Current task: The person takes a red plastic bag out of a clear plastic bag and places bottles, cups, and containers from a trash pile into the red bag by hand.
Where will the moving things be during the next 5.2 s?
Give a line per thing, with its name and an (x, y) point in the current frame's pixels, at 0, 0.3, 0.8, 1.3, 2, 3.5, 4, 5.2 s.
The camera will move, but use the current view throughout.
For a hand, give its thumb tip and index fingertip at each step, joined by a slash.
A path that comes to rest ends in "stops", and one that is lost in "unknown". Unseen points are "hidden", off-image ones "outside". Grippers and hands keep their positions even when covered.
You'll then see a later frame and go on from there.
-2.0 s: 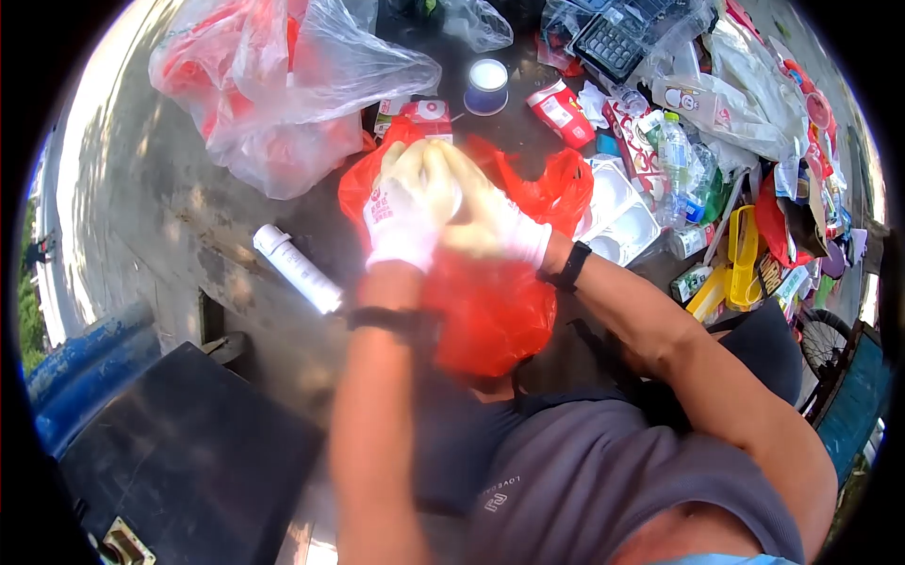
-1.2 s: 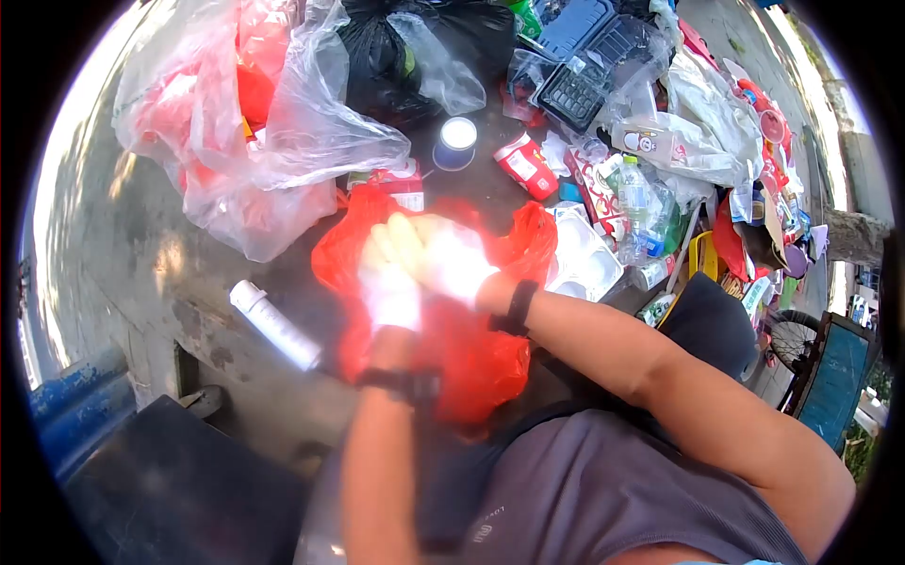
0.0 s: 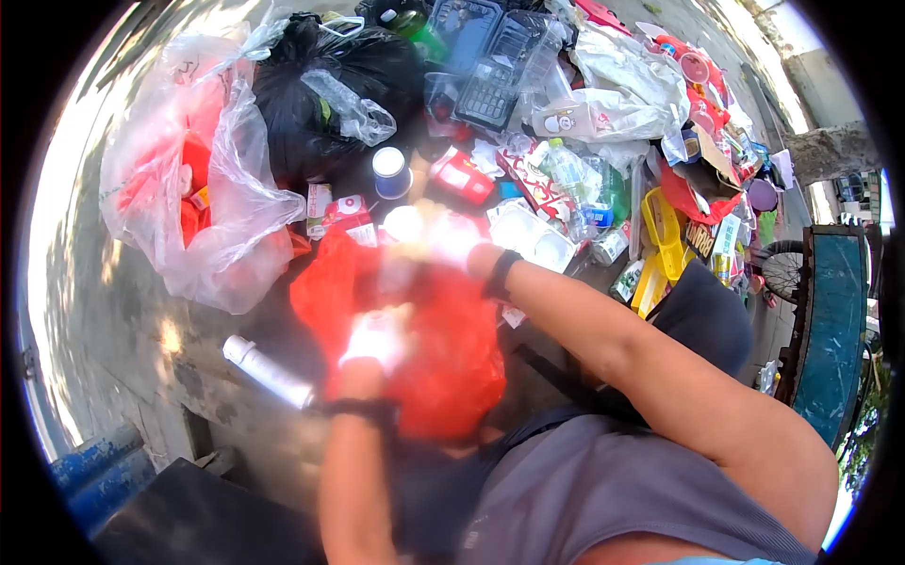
red plastic bag: (431, 339) (430, 339) (411, 354) (385, 347) (286, 371) (338, 313) (267, 315) (302, 319)
clear bottle with white top: (400, 251) (398, 252) (400, 287) (399, 375) hidden hidden hidden hidden
white plastic cup tray: (534, 237) (534, 237) (534, 237) (534, 237) (534, 237) (348, 253) hidden hidden
left hand: (412, 334)/(408, 313) (404, 335)/(407, 331) (390, 353)/(379, 330) (360, 384)/(324, 370) (163, 374)/(137, 362) (233, 299)/(231, 294) (150, 334)/(150, 337) (154, 337)/(149, 336)
right hand: (398, 251)/(420, 214) (402, 243)/(422, 211) (397, 289)/(400, 270) (389, 356)/(399, 385) (400, 456)/(388, 432) (453, 259)/(458, 252) (377, 339)/(350, 316) (517, 319)/(484, 312)

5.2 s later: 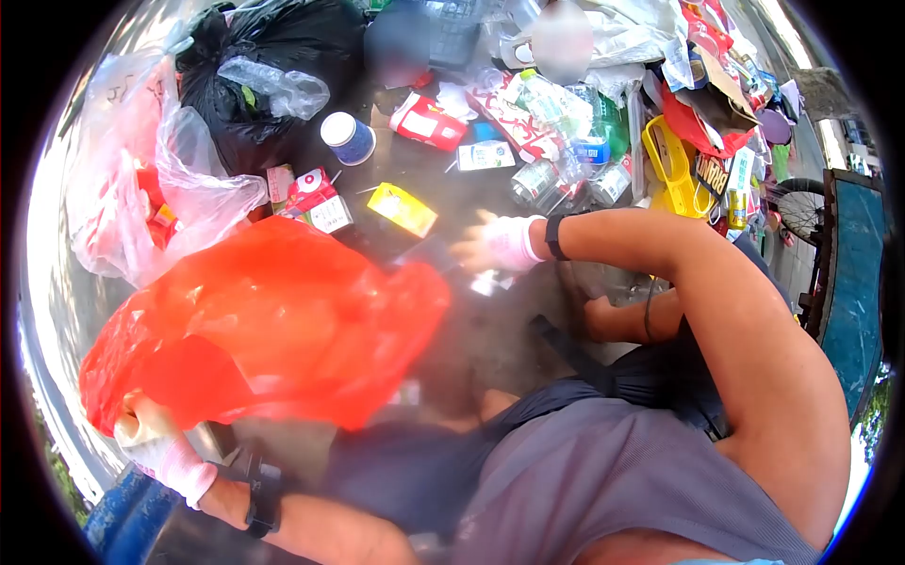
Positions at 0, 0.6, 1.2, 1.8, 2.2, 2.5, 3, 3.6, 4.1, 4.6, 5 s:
red plastic bag: (269, 325) (251, 323) (219, 324) (267, 331) (266, 323) (257, 321) (239, 341) (236, 322) (277, 293) (272, 313) (256, 311)
water bottle with blue label: (591, 144) (591, 144) (591, 144) (591, 144) (591, 144) (591, 144) (591, 144) (591, 144) (539, 143) (478, 146) (269, 305)
left hand: (134, 388)/(132, 384) (150, 355)/(154, 366) (141, 354)/(144, 359) (126, 377)/(107, 375) (131, 372)/(123, 366) (138, 351)/(135, 347) (143, 346)/(145, 353) (156, 340)/(156, 322) (173, 312)/(171, 306) (177, 318)/(178, 322) (155, 326)/(161, 321)
right hand: (509, 278)/(471, 274) (489, 257)/(467, 239) (296, 308)/(246, 286) (411, 276)/(407, 266) (417, 272)/(412, 268) (447, 187)/(458, 188) (525, 126)/(555, 85) (291, 366)/(243, 287) (581, 151)/(611, 123) (496, 115)/(524, 86) (335, 249)/(328, 169)

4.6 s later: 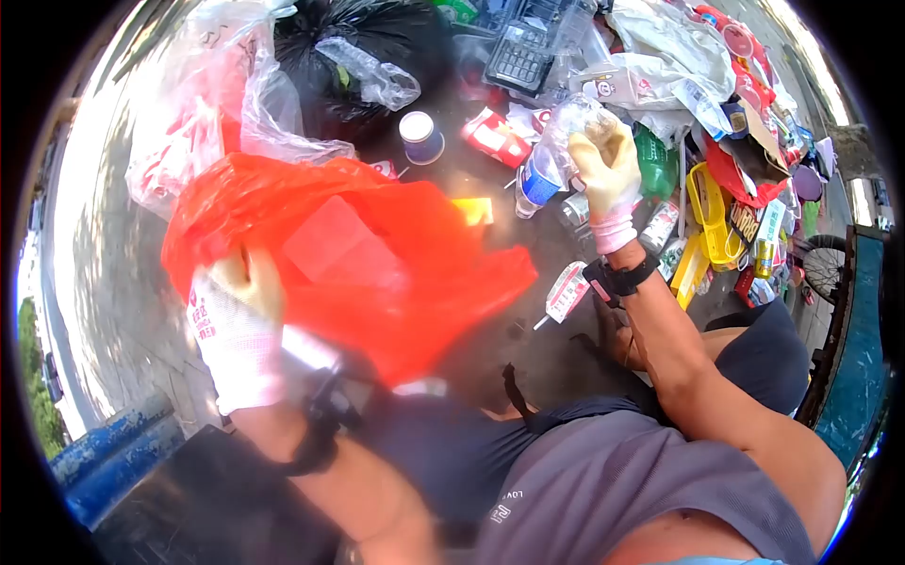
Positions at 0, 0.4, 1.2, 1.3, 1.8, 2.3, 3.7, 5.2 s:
red plastic bag: (346, 268) (332, 262) (353, 255) (355, 260) (331, 269) (350, 260) (375, 240) (318, 256)
water bottle with blue label: (552, 162) (391, 236) (391, 236) (391, 236) (391, 236) (391, 236) (391, 236) hidden
clear bottle with yellow fruit label: (575, 210) (575, 210) (567, 198) (565, 198) (490, 170) (387, 230) hidden hidden
large green Sprite bottle: (655, 162) (655, 162) (655, 162) (655, 162) (655, 162) (655, 162) (650, 147) (533, 95)
left hand: (249, 251)/(247, 256) (225, 251)/(230, 250) (247, 234)/(245, 227) (249, 237)/(246, 229) (245, 242)/(244, 242) (224, 244)/(224, 236) (243, 227)/(242, 224) (225, 240)/(228, 223)
right hand: (572, 138)/(594, 118) (431, 218)/(441, 148) (571, 174)/(602, 176) (570, 176)/(583, 185) (460, 219)/(504, 116) (550, 170)/(533, 145) (632, 163)/(672, 151) (494, 213)/(501, 124)

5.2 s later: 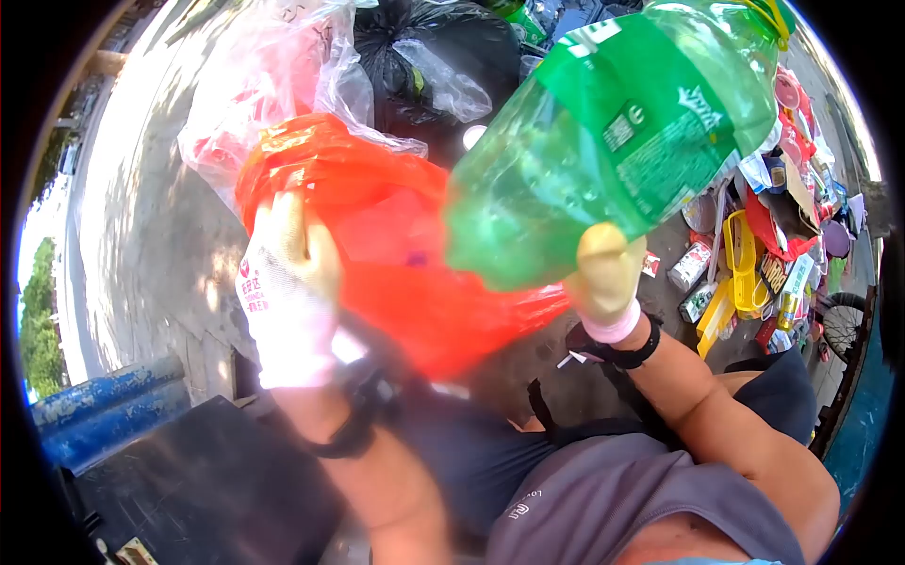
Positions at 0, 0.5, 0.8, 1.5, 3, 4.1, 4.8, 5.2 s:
red plastic bag: (389, 254) (356, 266) (410, 253) (436, 227) (396, 209) (414, 217) stops
large green Sprite bottle: (615, 141) (410, 242) (443, 293) (444, 256) stops
round clear plastic tub: hidden (652, 157) (652, 157) (658, 167) (407, 185) (400, 208) stops
red and white patterned paper bag: (578, 189) (578, 189) (578, 189) (578, 189) (578, 189) (548, 185) (535, 183) (535, 183)
left hand: (296, 223)/(302, 206) (258, 245)/(261, 215) (292, 225)/(296, 215) (296, 200)/(292, 195) (308, 200)/(296, 163) (284, 206)/(266, 164) (280, 212)/(260, 176) (286, 208)/(266, 168)
right hand: (569, 243)/(583, 163) (454, 308)/(445, 226) (451, 309)/(459, 291) (640, 188)/(647, 189) (398, 236)/(406, 231) (571, 172)/(582, 167) (593, 141)/(599, 121) (578, 162)/(585, 130)

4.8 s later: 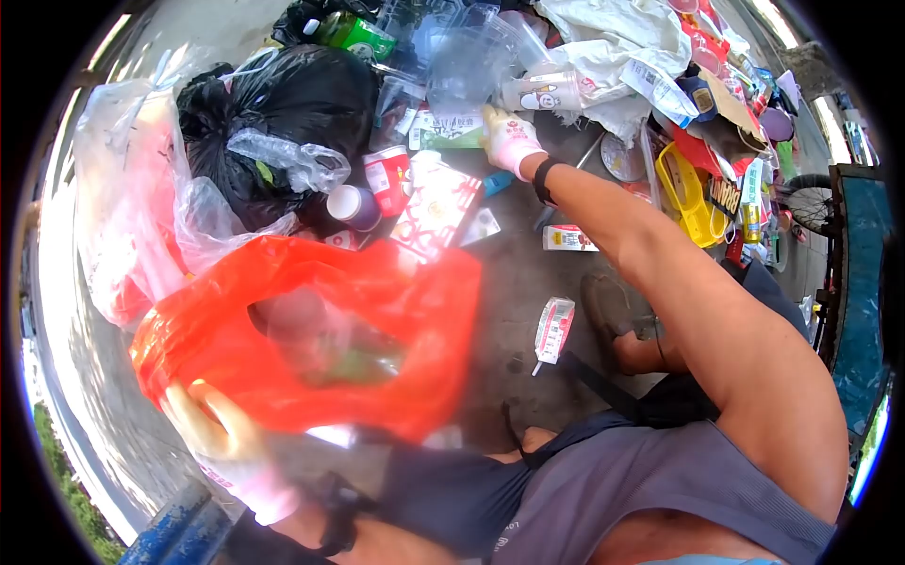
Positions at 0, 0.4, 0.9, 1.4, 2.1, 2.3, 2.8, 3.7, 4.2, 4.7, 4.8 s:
red plastic bag: (311, 339) (315, 341) (313, 345) (316, 353) (299, 372) (287, 372) (304, 357) (299, 362) (310, 349) stops
flattened green and white carton: (450, 131) (451, 147) (488, 192) (483, 180) stops
blue spray bottle: (496, 182) (496, 182) (481, 215) (471, 237) (269, 356) (305, 360) (363, 366) stops
clear plastic cup with cartoon logo: (542, 93) (542, 93) (542, 93) (542, 93) (542, 93) (542, 93) (533, 150) (293, 354) stops
round clear plastic lid: hidden hidden hidden (499, 185) (499, 185) (499, 185) (499, 185) (499, 185) (539, 176) (542, 250) (523, 267)
round printed lid: (622, 155) (622, 155) (622, 155) (622, 155) (622, 155) (622, 155) (622, 155) (622, 155) (622, 155) (572, 206) (549, 222)
left hand: (200, 395)/(167, 372) (201, 394)/(166, 368) (201, 395)/(165, 368) (205, 402)/(170, 378) (202, 410)/(169, 373) (193, 421)/(159, 383) (192, 405)/(158, 379) (188, 412)/(155, 381) (188, 398)/(155, 371) stops
right hand: (482, 136)/(482, 111) (474, 168)/(469, 128) (513, 235)/(508, 201) (481, 272)/(459, 245) (330, 411)/(294, 368) (309, 388)/(287, 341) (530, 174)/(555, 138) (451, 188)/(452, 157) (553, 161)/(554, 161) (553, 233)/(552, 231) (533, 248)/(529, 246)

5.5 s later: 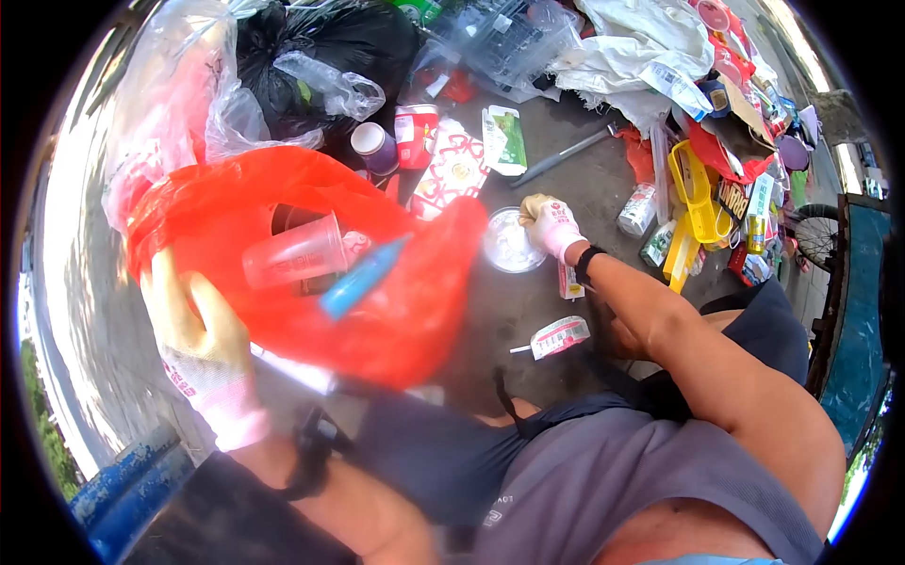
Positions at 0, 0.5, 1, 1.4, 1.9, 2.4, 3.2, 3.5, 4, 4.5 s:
red plastic bag: (311, 268) (278, 286) (271, 300) (288, 289) (333, 247) (357, 247) (365, 250) (391, 237) (417, 225) (409, 219)
blue spray bottle: (362, 278) (362, 278) (362, 278) (362, 278) (362, 278) (362, 278) (357, 231) hidden hidden hidden
round clear plastic lid: (512, 240) (344, 213) (319, 219) stops
left hand: (190, 280)/(168, 236) (179, 286)/(162, 241) (172, 298)/(151, 265) (171, 300)/(150, 278) (179, 282)/(153, 257) (241, 302)/(248, 298) (243, 308)/(249, 315) (225, 316)/(228, 311) (216, 303)/(224, 302) (235, 281)/(234, 291)
right hand: (526, 217)/(527, 217) (366, 167)/(310, 145) (282, 268)/(243, 238) (444, 263)/(451, 247) (523, 96)/(535, 91) (461, 219)/(408, 220) (398, 233)/(376, 202) (539, 324)/(511, 326) (701, 246)/(717, 251) (683, 203)/(700, 194)

